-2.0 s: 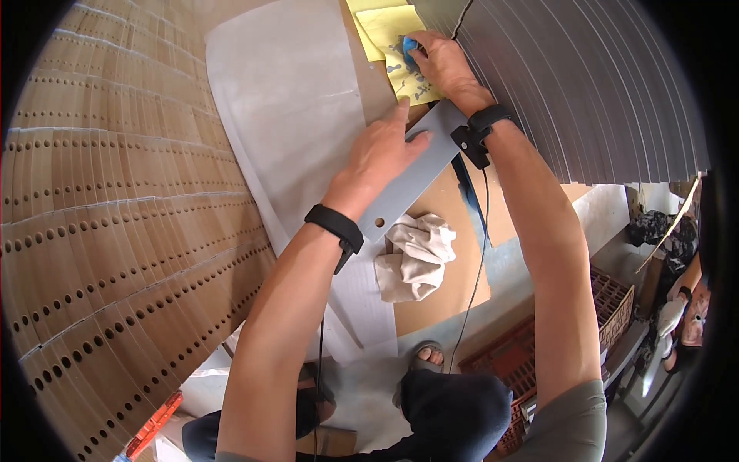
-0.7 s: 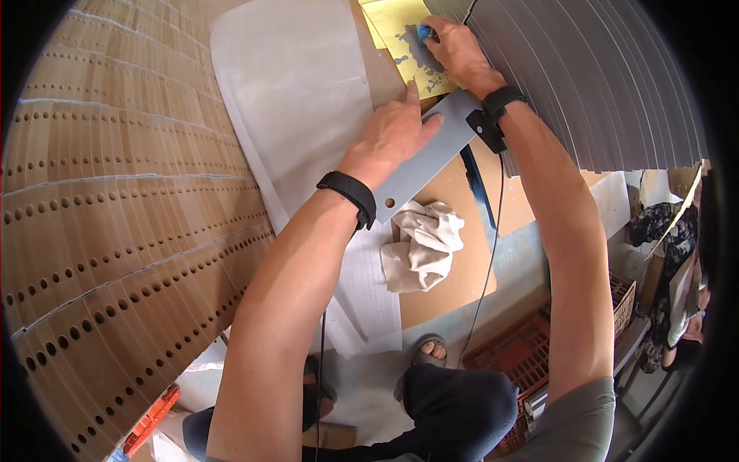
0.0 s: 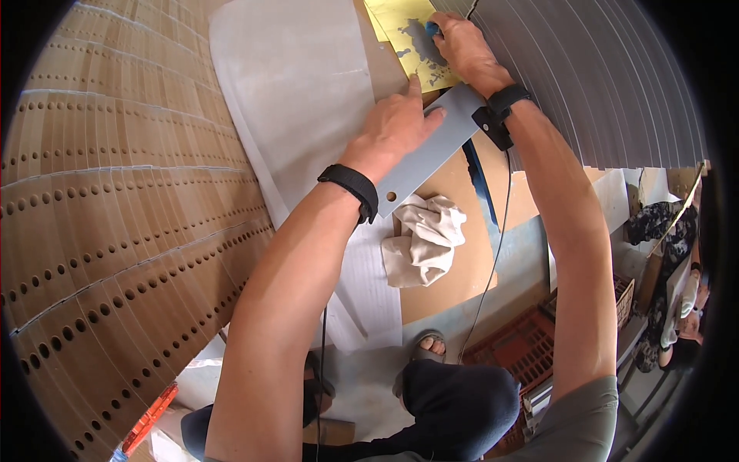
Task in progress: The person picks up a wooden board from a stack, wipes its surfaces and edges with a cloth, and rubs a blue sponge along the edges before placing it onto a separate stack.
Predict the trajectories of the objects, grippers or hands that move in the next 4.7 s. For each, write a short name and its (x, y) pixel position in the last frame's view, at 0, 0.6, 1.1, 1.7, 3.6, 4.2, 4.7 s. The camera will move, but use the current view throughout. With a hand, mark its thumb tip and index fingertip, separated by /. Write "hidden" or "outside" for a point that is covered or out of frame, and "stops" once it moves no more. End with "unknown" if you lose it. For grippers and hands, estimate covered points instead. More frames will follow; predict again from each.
grey board with two holes: (427, 150) (425, 154) (465, 315) outside outside stops
blue sponge block: (433, 30) (519, 68) (619, 226) hidden outside outside outside
left hand: (439, 113)/(408, 78) (420, 109)/(399, 94) (435, 188)/(416, 172) outside outside stops
right hand: (434, 37)/(431, 20) (513, 80)/(527, 64) (621, 248)/(620, 208) unknown

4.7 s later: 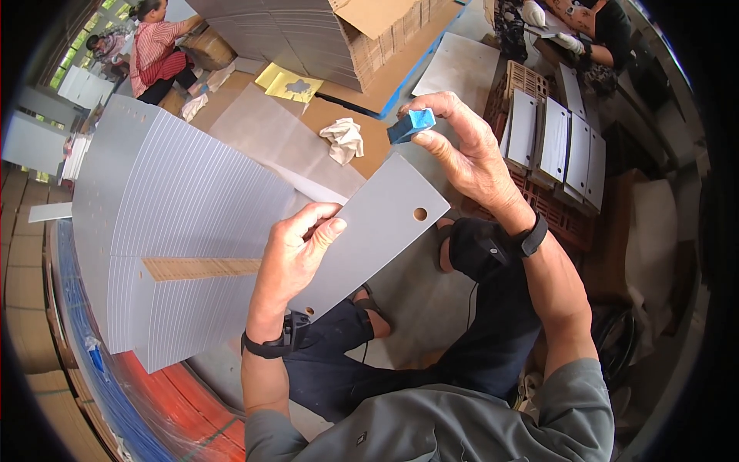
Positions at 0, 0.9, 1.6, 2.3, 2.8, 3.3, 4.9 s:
grey board with two holes: (364, 237) (359, 235) (357, 234) (357, 235) (355, 232) (357, 232) (276, 217)
blue sponge block: (411, 126) (411, 121) (411, 128) (408, 115) (405, 119) (391, 102) (420, 78)
left hand: (344, 223)/(340, 216) (340, 223)/(336, 214) (338, 224)/(331, 213) (338, 223)/(332, 214) (335, 219)/(329, 211) (336, 218)/(332, 212) (279, 183)/(309, 173)
right hand: (415, 139)/(410, 113) (413, 136)/(408, 108) (412, 139)/(407, 112) (410, 132)/(408, 102) (417, 133)/(416, 105) (404, 117)/(405, 95) (427, 94)/(429, 81)

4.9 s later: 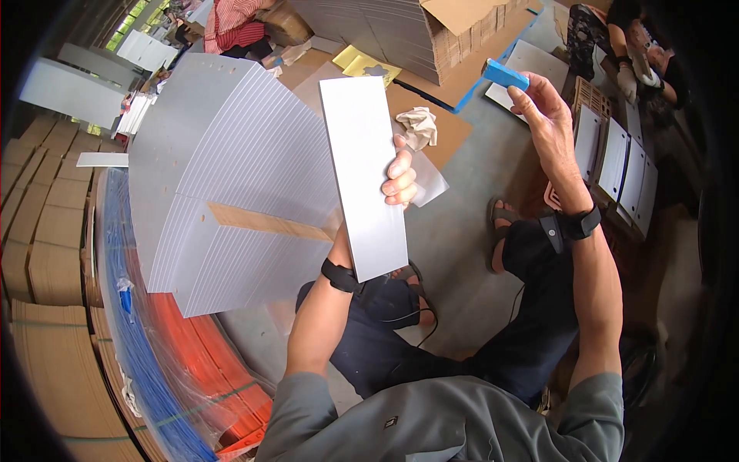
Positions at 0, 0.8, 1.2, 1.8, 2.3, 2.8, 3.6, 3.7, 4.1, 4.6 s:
grey board with two holes: (365, 177) (361, 182) (365, 190) (376, 156) (373, 155) (363, 162) (431, 193) (428, 191) (413, 175) (399, 172)
blue sponge block: (506, 76) (509, 80) (473, 104) (466, 126) (465, 124) hidden hidden hidden hidden hidden
off-white cloth: (417, 127) (417, 127) (417, 127) (417, 127) (417, 127) (427, 102) (396, 122) (401, 114) (507, 119) (495, 156)
left hand: (372, 147)/(404, 141) (369, 142)/(397, 137) (357, 162)/(381, 156) (361, 153)/(392, 145) (364, 152)/(396, 145) (320, 134)/(372, 124) (399, 151)/(442, 141) (401, 150)/(446, 146) (363, 153)/(435, 135) (343, 121)/(423, 111)
right hand: (512, 91)/(512, 81) (507, 88)/(506, 84) (476, 112)/(480, 110) (461, 135)/(472, 138) (419, 135)/(435, 110) (439, 102)/(442, 91) (415, 122)/(409, 84) (423, 112)/(420, 80) (515, 123)/(515, 117) (529, 162)/(521, 118)

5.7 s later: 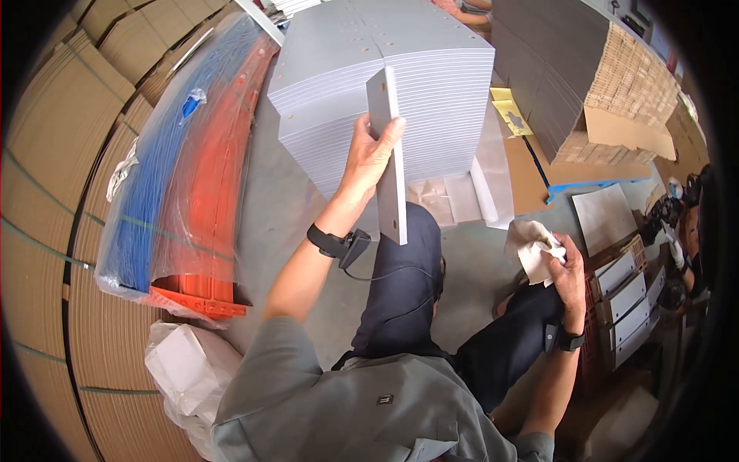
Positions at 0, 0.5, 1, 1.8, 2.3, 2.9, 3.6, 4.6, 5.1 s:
grey board with two holes: (389, 156) (320, 132) (322, 120) (332, 93) stops
off-white cloth: (535, 248) (536, 251) (538, 250) (547, 253) (555, 237) (631, 291) (624, 241) (641, 360) (645, 344)
left hand: (411, 128)/(388, 105) (276, 136)/(286, 125) (291, 128)/(290, 127) (325, 131)/(328, 133) (495, 257)/(497, 263) (544, 278)/(547, 282) (557, 289)/(557, 296) (596, 286)/(589, 285) (590, 280)/(585, 271)
right hand: (550, 259)/(548, 242) (552, 257)/(550, 241) (551, 258)/(550, 241) (562, 264)/(561, 250) (583, 243)/(579, 232) (654, 293)/(646, 295) (641, 258)/(653, 237) (647, 367)/(647, 360) (648, 355)/(647, 346)

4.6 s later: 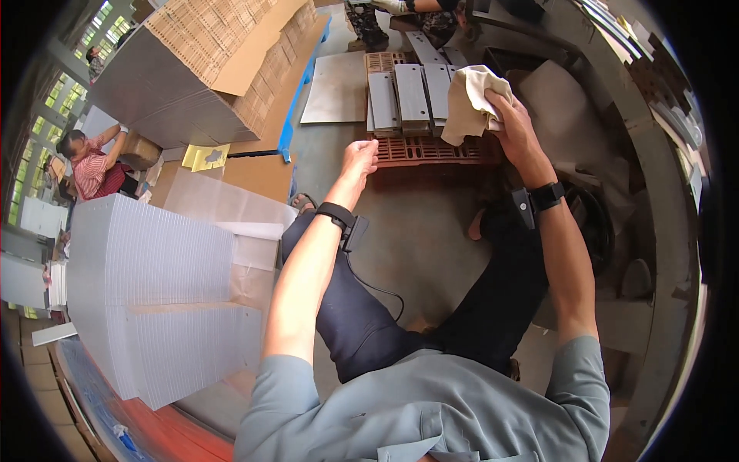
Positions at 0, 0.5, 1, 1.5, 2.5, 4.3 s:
off-white cloth: (475, 102) (457, 96) (484, 98) (405, 137) (414, 133) (424, 97)
grey board with two holes: (382, 100) (382, 100) (383, 98) (431, 112) (403, 127) (428, 176)
left hand: (377, 139)/(376, 144) (378, 134)/(368, 137) (375, 120)/(375, 127) (387, 155)/(392, 153) (380, 193)/(381, 185) (407, 178)/(435, 176)
right hand: (489, 91)/(482, 87) (473, 90)/(464, 86) (494, 90)/(487, 89) (404, 148)/(402, 115) (409, 126)/(403, 123) (429, 100)/(429, 85)

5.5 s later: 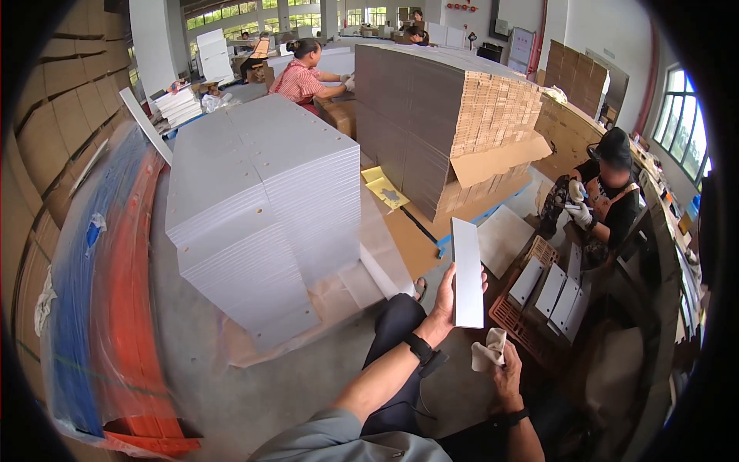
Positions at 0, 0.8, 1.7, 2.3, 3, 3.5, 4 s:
off-white cloth: (490, 350) (511, 315) (503, 288) (494, 284) (487, 278) (475, 249) (509, 241)
grey board with two holes: (468, 274) (463, 274) (462, 294) (471, 302) (472, 278) (451, 253) (447, 258)
left hand: (453, 264)/(476, 263) (450, 264)/(472, 268) (451, 286)/(474, 289) (470, 288)/(472, 285) (474, 295)/(466, 268) (449, 253)/(449, 248) (440, 260)/(439, 253)
right hand: (495, 361)/(494, 345) (515, 312)/(519, 304) (508, 285)/(506, 277) (499, 278)/(498, 268) (484, 274)/(484, 266) (470, 243)/(469, 237) (514, 232)/(515, 227)

